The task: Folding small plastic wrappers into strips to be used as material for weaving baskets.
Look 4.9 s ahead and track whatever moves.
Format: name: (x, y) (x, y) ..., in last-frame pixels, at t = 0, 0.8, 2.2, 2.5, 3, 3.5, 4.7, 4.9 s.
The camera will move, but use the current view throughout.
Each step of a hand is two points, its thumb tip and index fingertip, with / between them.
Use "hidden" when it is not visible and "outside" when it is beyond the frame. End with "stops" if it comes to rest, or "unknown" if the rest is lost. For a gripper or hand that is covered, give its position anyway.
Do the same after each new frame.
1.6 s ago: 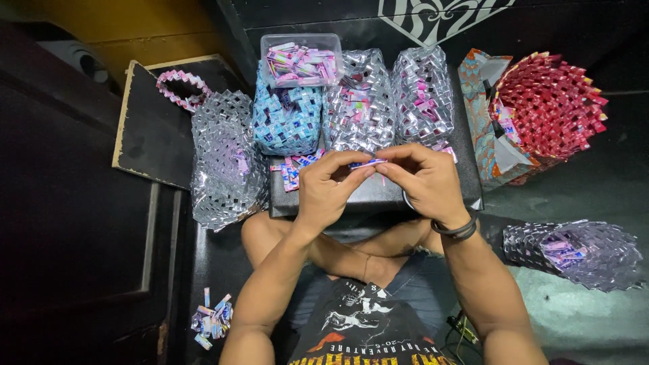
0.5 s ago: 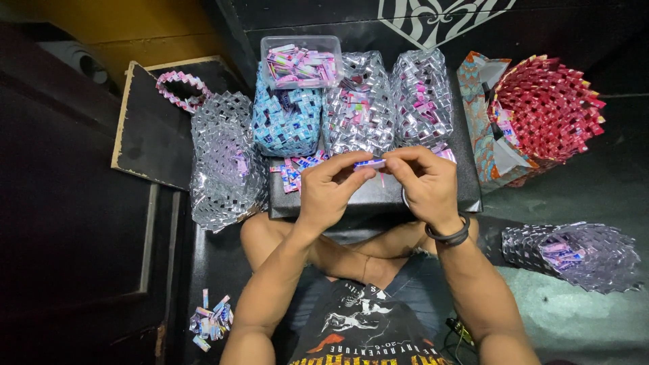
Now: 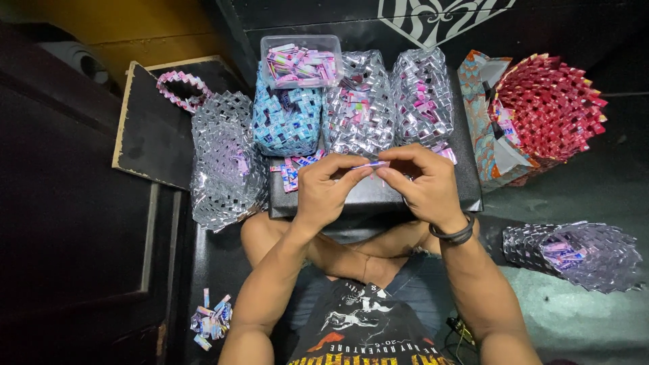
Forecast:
folded blue and pink wrapper strip: (372, 164) (375, 169) (379, 169) (378, 169) (377, 162) (373, 168) (248, 156) (225, 146)
left hand: (369, 169)/(365, 162) (373, 171)/(373, 171) (375, 167)/(376, 172) (371, 166)/(366, 174) (375, 169)/(376, 156) (371, 171)/(371, 161) (240, 167)/(237, 161) (218, 157)/(212, 157)
right hand: (379, 170)/(380, 158) (384, 170)/(384, 164) (384, 170)/(381, 168) (389, 169)/(389, 170) (386, 160)/(386, 153) (377, 174)/(376, 164) (352, 157)/(348, 155) (356, 160)/(352, 157)

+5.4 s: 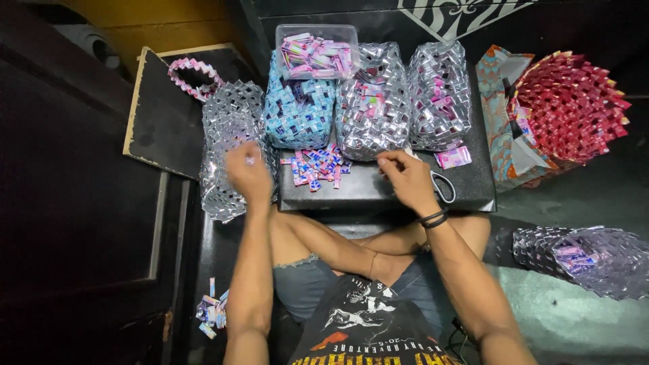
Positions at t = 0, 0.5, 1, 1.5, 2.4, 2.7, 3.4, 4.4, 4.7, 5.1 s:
pink plastic wrapper: (453, 157) (453, 157) (453, 157) (453, 157) (457, 154) (463, 155) (406, 164) (394, 177) stops
left hand: (255, 149)/(256, 144) (348, 181)/(339, 162) (344, 174)/(332, 156) (362, 176)/(356, 163) (359, 178)/(356, 167) (357, 177)/(356, 168) (398, 174)/(393, 163) (388, 175)/(387, 173) stops
right hand: (382, 162)/(379, 158) (374, 182)/(372, 177) (449, 167)/(482, 150) (444, 166)/(471, 149) (461, 153)/(467, 158) (471, 155)/(463, 167) (415, 169)/(428, 145) (387, 189)/(390, 168) (393, 182)/(386, 168) (391, 185)/(386, 170)

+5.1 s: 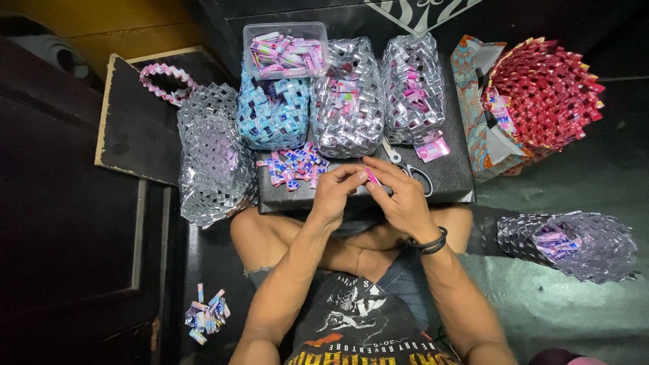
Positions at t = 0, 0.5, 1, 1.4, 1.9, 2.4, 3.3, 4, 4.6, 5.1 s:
pink plastic wrapper: (372, 177) (368, 173) (397, 183) (437, 165) (462, 156) (402, 164) (361, 170) (366, 175) (371, 188) (370, 186)
pink Klin wrapper: hidden (357, 179) (348, 168) (402, 160) (434, 150) stops
left hand: (366, 175)/(366, 172) (352, 176)/(351, 175) (334, 171)/(331, 172) (351, 179)/(351, 176) (357, 184)/(359, 180) (379, 187)/(374, 178) (358, 169)/(353, 155) (361, 178)/(356, 177) (359, 187)/(361, 184) (359, 186)/(361, 183)
right hand: (369, 184)/(362, 169) (380, 171)/(368, 170) (392, 169)/(389, 154) (415, 161)/(419, 162) (443, 150)/(460, 159) (412, 158)/(417, 149) (369, 183)/(375, 175) (364, 185)/(374, 172) (374, 186)/(373, 202) (371, 182)/(370, 203)

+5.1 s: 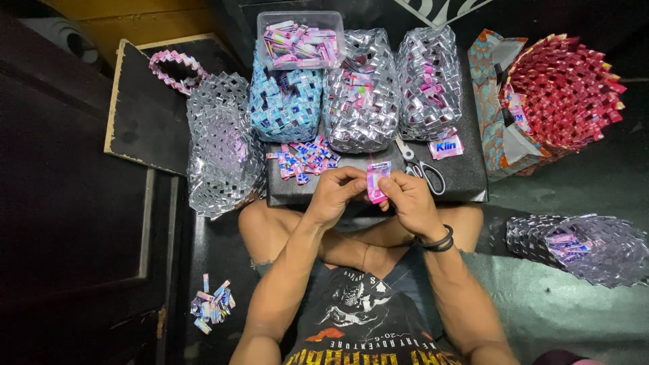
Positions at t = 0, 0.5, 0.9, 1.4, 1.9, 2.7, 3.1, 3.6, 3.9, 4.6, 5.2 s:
left hand: (366, 181)/(368, 178) (369, 186)/(372, 181) (368, 183)/(371, 180) (376, 177)/(371, 163) (377, 179)/(374, 175) (377, 178)/(375, 170) (378, 180)/(379, 174) (376, 182)/(366, 168) (368, 185)/(371, 186) (379, 191)/(369, 176) (366, 180)/(365, 184)
right hand: (380, 178)/(378, 199) (390, 169)/(386, 191) (390, 171)/(388, 192) (391, 174)/(385, 195) (383, 180)/(387, 173) (387, 184)/(379, 188) (386, 184)/(377, 186) (396, 177)/(382, 178) (376, 193)/(375, 181) (389, 177)/(380, 202) (379, 181)/(387, 165)

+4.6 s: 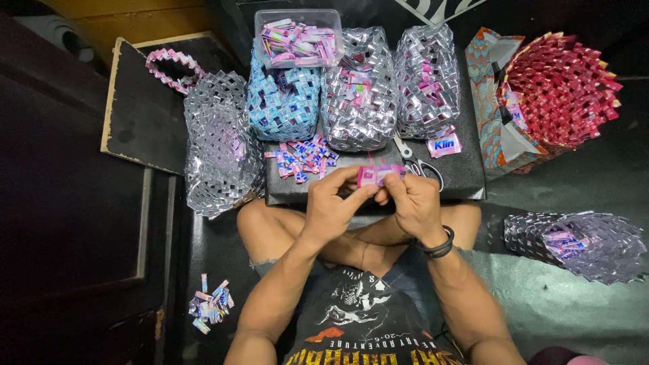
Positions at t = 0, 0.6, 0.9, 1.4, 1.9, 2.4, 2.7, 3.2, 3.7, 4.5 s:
pink plastic wrapper: (379, 175) (377, 180) (373, 181) (372, 181) (368, 179) (364, 181) (368, 178) (363, 181) (369, 186) (364, 181)
left hand: (379, 189)/(369, 174) (366, 178)/(365, 182) (366, 180)/(366, 184) (368, 184)/(368, 188) (360, 180)/(360, 184) (362, 181)/(360, 177) (363, 177)/(364, 186) (368, 179)/(363, 164) (364, 178)/(363, 181) (365, 186)/(362, 186)
right hand: (388, 174)/(379, 200) (379, 179)/(387, 162) (378, 176)/(382, 172) (379, 174)/(382, 175) (377, 176)/(377, 170) (368, 185)/(369, 180) (367, 178)/(372, 198) (379, 170)/(374, 199) (370, 189)/(374, 177) (370, 184)/(371, 166)

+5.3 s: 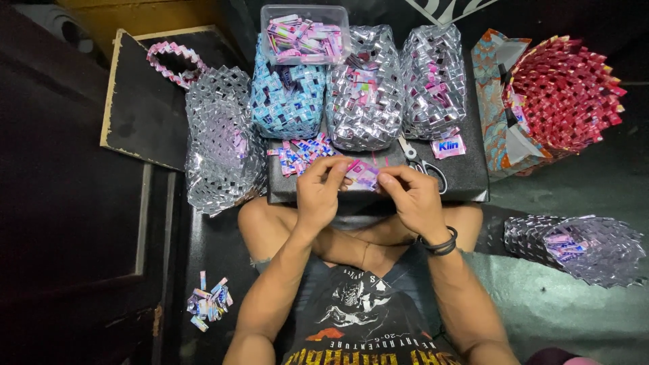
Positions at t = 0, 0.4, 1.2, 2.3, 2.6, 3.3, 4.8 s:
pink plastic wrapper: (363, 175) (362, 172) (377, 179) stops
left hand: (343, 164)/(349, 162) (364, 170)/(357, 156) (376, 173)/(377, 166) (370, 175)/(369, 168) (367, 175)/(366, 169) (371, 176)/(368, 169) (374, 178)/(367, 172)

